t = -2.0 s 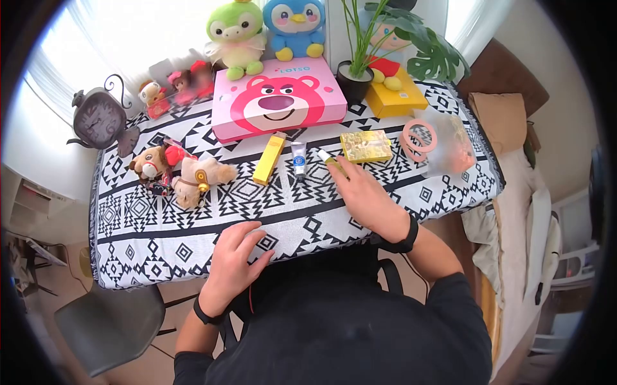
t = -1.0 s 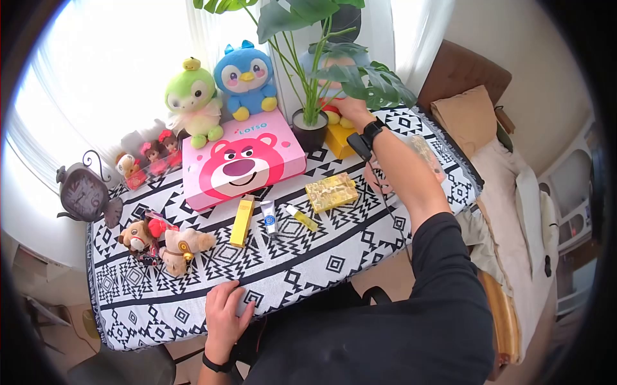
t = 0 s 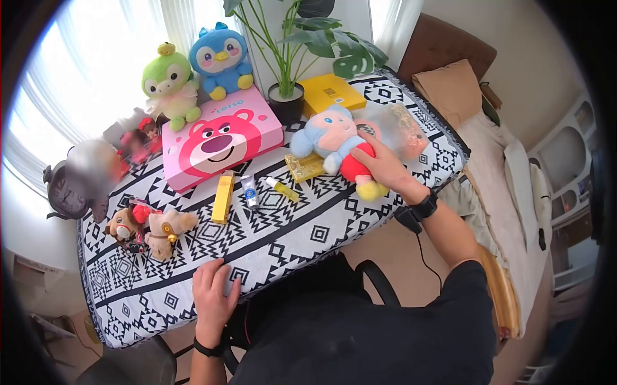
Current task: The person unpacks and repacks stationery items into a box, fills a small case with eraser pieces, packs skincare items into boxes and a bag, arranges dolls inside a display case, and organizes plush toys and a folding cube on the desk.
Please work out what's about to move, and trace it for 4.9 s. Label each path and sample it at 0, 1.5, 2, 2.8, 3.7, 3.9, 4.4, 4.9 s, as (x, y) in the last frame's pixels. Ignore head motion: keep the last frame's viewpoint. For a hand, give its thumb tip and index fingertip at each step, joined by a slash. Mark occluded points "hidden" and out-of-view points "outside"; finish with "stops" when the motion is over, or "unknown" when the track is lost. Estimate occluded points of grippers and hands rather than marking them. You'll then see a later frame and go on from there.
green plush toy: (171, 87) (173, 90) (78, 162) (107, 276) stops
blue penguin plush: (221, 63) (221, 63) (221, 63) (221, 63) (217, 66) (215, 67) (200, 78) (179, 106)
left hand: (236, 282)/(228, 268) (177, 85)/(149, 65) (65, 166)/(49, 157) (136, 314)/(113, 300) (198, 311)/(174, 291) stops
right hand: (353, 151)/(357, 134) (318, 222)/(321, 207) (320, 221)/(320, 208) (256, 204)/(247, 188) (207, 68)/(208, 28) (205, 68)/(206, 27) (196, 84)/(191, 38) (185, 121)/(165, 87)

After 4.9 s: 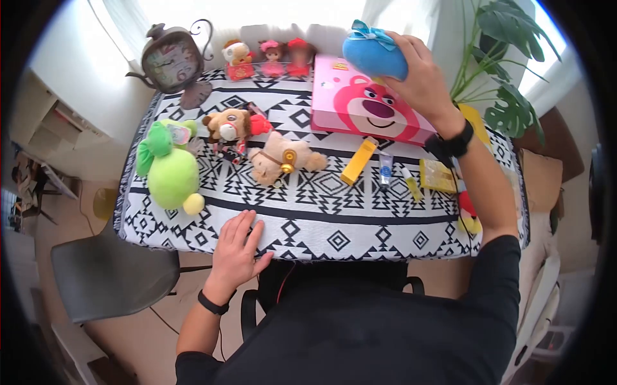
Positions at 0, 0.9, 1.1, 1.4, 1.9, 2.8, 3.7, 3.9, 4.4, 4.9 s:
blue penguin plush: (374, 54) (234, 75) (207, 94) (205, 103) stops
clear plastic tray: (269, 71) (269, 71) (269, 71) (268, 71) (268, 70) (295, 47) (381, 233) (388, 237) (398, 231) (400, 231)
white and red horse plush: (238, 60) (238, 60) (238, 60) (238, 60) (238, 60) (260, 40) (332, 221) (344, 229) (322, 136) (345, 148)
doll in pink dress: (272, 59) (272, 59) (272, 59) (272, 59) (272, 59) (294, 34) (379, 218) (386, 221) (389, 220) (391, 219)
doll in red dress: (300, 58) (300, 58) (300, 58) (300, 58) (300, 58) (335, 21) (422, 215) stops
brown horse plush with red saddle: (234, 128) (246, 133) (237, 145) (237, 138) stops
right hand: (382, 74)/(388, 32) (214, 90)/(204, 59) (191, 116)/(188, 84) (236, 78)/(241, 73) (288, 73)/(289, 68) (330, 39)/(328, 40) (417, 255)/(410, 247) (419, 258)/(415, 248) (421, 254)/(418, 242) (419, 255)/(421, 244)

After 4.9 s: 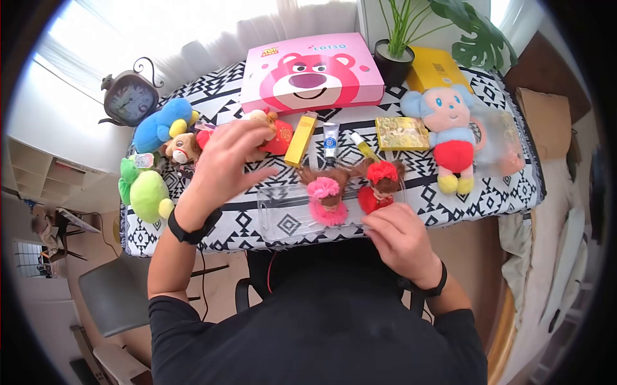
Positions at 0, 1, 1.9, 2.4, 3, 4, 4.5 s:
clear plastic tray: (330, 208) (338, 209) (338, 209) (329, 211) (341, 213) (330, 181) (190, 83)
doll in pink dress: (327, 195) (338, 126) (341, 120) stops
doll in red dress: (380, 185) (384, 181) (388, 110) stops
left hand: (272, 172)/(272, 133) (317, 117)/(343, 105) (299, 176)/(308, 157) (309, 220)/(309, 215) (276, 176)/(281, 168) (278, 211)/(277, 139) (177, 77)/(203, 99)
right hand: (373, 232)/(367, 220) (399, 187)/(399, 157) (399, 116)/(407, 88) (360, 231)/(372, 179) (379, 233)/(396, 176) (374, 220)/(416, 142) (363, 195)/(384, 149)

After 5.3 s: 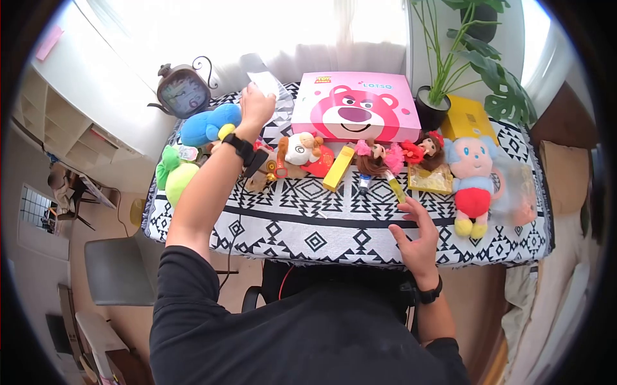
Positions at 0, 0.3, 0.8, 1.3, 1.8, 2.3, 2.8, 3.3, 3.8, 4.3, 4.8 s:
round pink case: hidden hidden hidden (355, 92) (355, 92) (355, 92) (357, 94) (358, 89) (358, 88) (367, 113) (296, 195)
left hand: (271, 94)/(250, 82) (314, 120)/(290, 111) (302, 117)/(285, 107) (280, 65)/(282, 64) (313, 27)/(293, 15) (338, 58)/(340, 42) (344, 93)/(366, 87) (344, 95)/(370, 81) (346, 94)/(368, 79) (357, 121)/(370, 96) (287, 210)/(301, 176)

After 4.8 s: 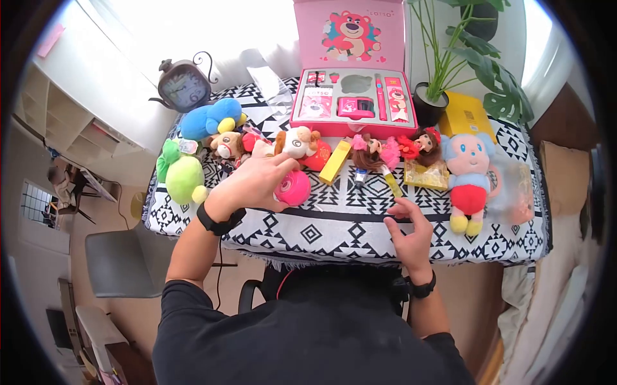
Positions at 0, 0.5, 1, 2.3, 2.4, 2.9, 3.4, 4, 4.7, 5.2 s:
pink pencil sharpener: (355, 107) (355, 107) (355, 107) (357, 107) (357, 106) (355, 94) (264, 112) (275, 128) hidden hidden
left hand: (283, 203)/(297, 169) (289, 209)/(302, 177) (287, 183)/(299, 156) (355, 117)/(351, 99) (355, 118)/(351, 98) (349, 103)/(348, 78) (265, 123)/(253, 97) (281, 129)/(258, 123) (372, 92)/(370, 82) (387, 76)/(376, 81)
right hand: (385, 220)/(396, 199) (385, 217)/(394, 199) (381, 221)/(390, 199) (377, 134)/(377, 124) (378, 134)/(378, 125) (380, 138)/(378, 124) (382, 219)/(381, 198) (384, 219)/(386, 206) (387, 216)/(390, 206) (389, 216)/(392, 205)

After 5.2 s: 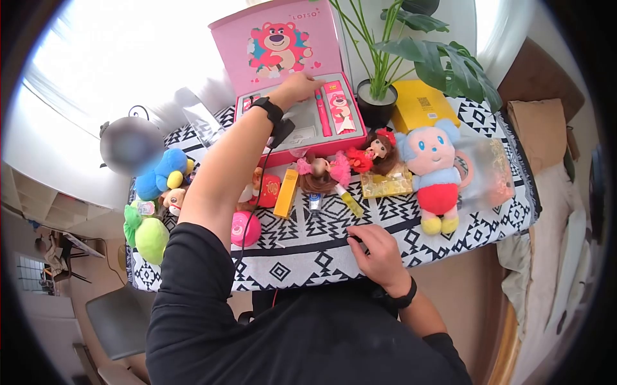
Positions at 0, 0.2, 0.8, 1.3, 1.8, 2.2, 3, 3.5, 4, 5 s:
pink pen-shaped eraser: (322, 112) (322, 112) (322, 113) (321, 107) (325, 245) (347, 253) (402, 209) stops
slim pink pencil box: (339, 108) (339, 108) (339, 108) (339, 108) (339, 108) (339, 108) (339, 108) (339, 108) (341, 113) (336, 249)
left hand: (325, 83)/(315, 90) (327, 84)/(311, 89) (334, 82)/(312, 84) (316, 77)/(305, 63) (322, 239)/(305, 209) (327, 267)/(326, 246) (376, 225)/(370, 220) (345, 144)/(345, 136) (329, 103)/(349, 102) (315, 260)/(316, 250)
right hand: (352, 241)/(352, 230) (352, 241)/(352, 229) (352, 241)/(352, 229) (353, 239)/(352, 229) (337, 280)/(341, 254) (374, 253)/(380, 238) (394, 239)/(402, 225) (394, 236)/(400, 225) (400, 234)/(402, 227) (348, 259)/(351, 234)

